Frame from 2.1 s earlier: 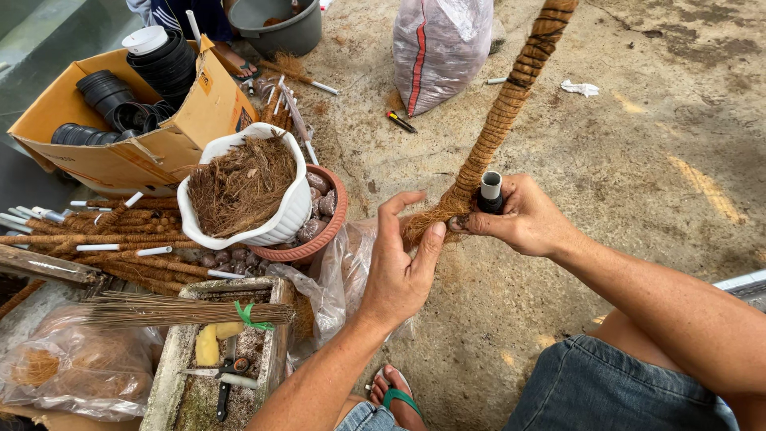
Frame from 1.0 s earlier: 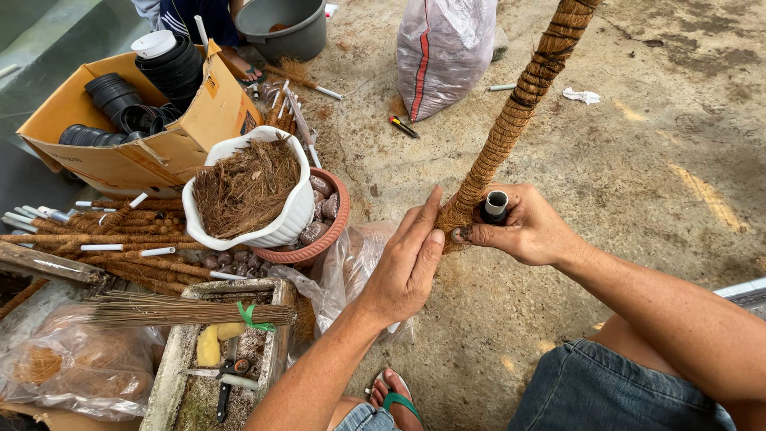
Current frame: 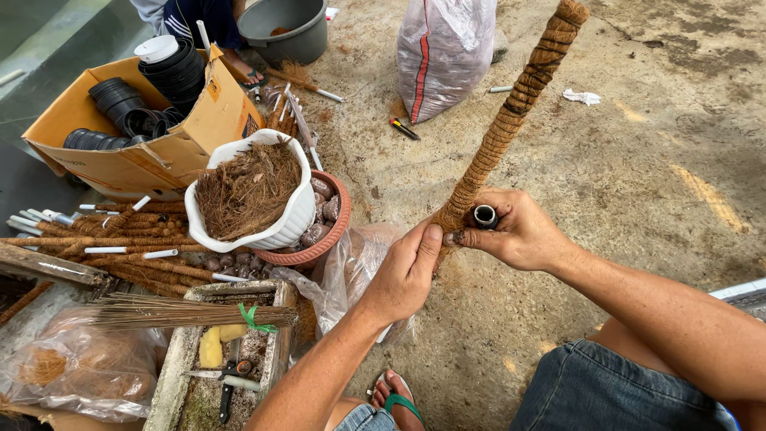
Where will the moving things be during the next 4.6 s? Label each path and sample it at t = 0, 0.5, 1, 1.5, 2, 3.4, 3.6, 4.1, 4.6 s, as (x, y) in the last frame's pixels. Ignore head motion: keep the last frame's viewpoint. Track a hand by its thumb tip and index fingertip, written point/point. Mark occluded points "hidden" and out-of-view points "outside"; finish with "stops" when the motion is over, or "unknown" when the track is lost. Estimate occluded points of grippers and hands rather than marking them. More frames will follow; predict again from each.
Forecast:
coir-wrapped white pole: (468, 189) (461, 202) (452, 196) (447, 203) (450, 202) (455, 209) (457, 206) stops
black thread spool on white tube: (483, 218) (484, 219) (489, 215) (500, 198) (502, 203) (497, 230) (492, 232) (491, 237) (498, 237)
left hand: (435, 228)/(453, 224) (455, 252)/(457, 231) (443, 248)/(453, 238) (440, 250)/(453, 243) (439, 253)/(448, 254) (448, 272)/(460, 251) (441, 272)/(461, 236) (432, 235)/(451, 249) (438, 238)/(447, 262)
right hand: (455, 242)/(453, 222) (454, 243)/(449, 227) (457, 242)/(448, 223) (479, 222)/(460, 217) (473, 233)/(459, 222) (450, 257)/(460, 240) (446, 256)/(466, 239) (454, 274)/(457, 236) (450, 258)/(460, 228)

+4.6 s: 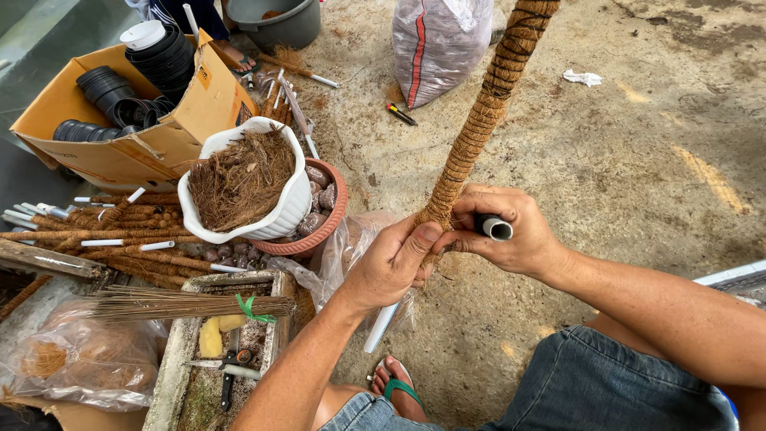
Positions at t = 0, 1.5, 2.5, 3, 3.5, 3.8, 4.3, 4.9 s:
coir-wrapped white pole: (448, 192) (417, 201) (421, 209) (449, 241) (490, 284) (492, 287) (492, 248) (470, 210)
black thread spool on white tube: (492, 226) (469, 312) (466, 312) (492, 254) (517, 226) (526, 228) (523, 230) (507, 255)
left hand: (430, 228)/(440, 253) (414, 222)/(388, 227) (425, 220)/(396, 224) (450, 247)/(427, 241) (483, 298)/(450, 280) (489, 300)/(456, 281) (489, 269)/(474, 247) (464, 239)/(456, 242)
right hand: (443, 248)/(453, 218) (454, 288)/(441, 275) (472, 291)/(463, 278) (475, 246)/(494, 231) (499, 248)/(517, 233) (508, 251)/(529, 240) (498, 260)/(493, 257) (474, 254)/(493, 256)

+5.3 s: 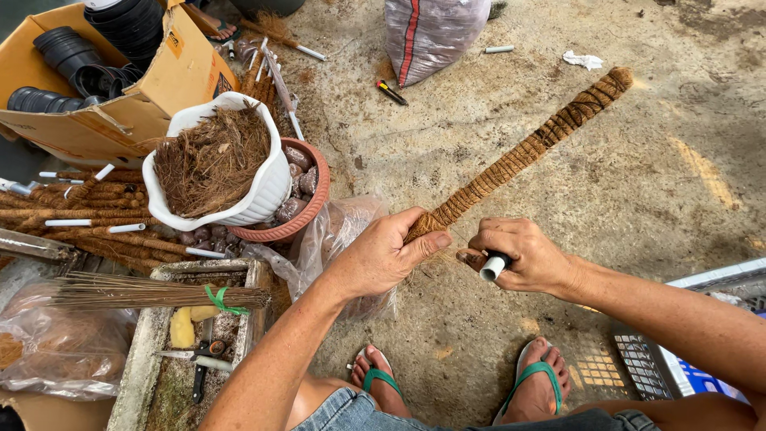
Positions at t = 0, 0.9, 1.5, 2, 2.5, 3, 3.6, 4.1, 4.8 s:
coir-wrapped white pole: (455, 207) (452, 200) (432, 201) (433, 197) (431, 201) (436, 208) (440, 254) (463, 284) (484, 282)
black thread spool on white tube: (496, 263) (502, 247) (491, 253) (502, 226) (497, 229) (466, 276) (465, 296) (485, 272) (497, 240)
left hand: (449, 239)/(439, 236) (447, 231)/(447, 243) (435, 228)/(419, 228) (437, 235)/(437, 226) (434, 230)/(422, 208) (427, 228)/(409, 203) (422, 256)/(417, 255) (435, 285)/(431, 280) (474, 308)/(453, 286)
right hand: (464, 260)/(480, 255) (465, 253)/(485, 253) (469, 254)/(469, 246) (466, 227)/(472, 221) (469, 233)/(466, 226) (457, 268)/(466, 257) (475, 276)/(467, 263) (488, 277)/(468, 266) (472, 269)/(472, 268)

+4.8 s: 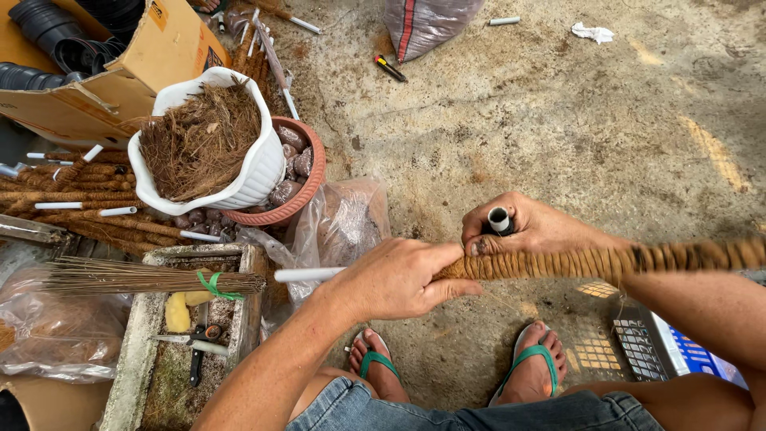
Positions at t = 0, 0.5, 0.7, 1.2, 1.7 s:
coir-wrapped white pole: (485, 266) (439, 192) (423, 186) stops
black thread spool on white tube: (500, 221) (522, 206) (528, 248) (494, 292) (468, 315)
left hand: (474, 292)/(452, 269) (434, 228)/(438, 222) (426, 214)/(427, 213) (428, 207)/(416, 209) (412, 209)/(397, 205)
right hand: (473, 252)/(472, 250) (496, 215)/(492, 224) (477, 247)/(505, 253) (458, 274)/(480, 276) (447, 294)/(451, 280)

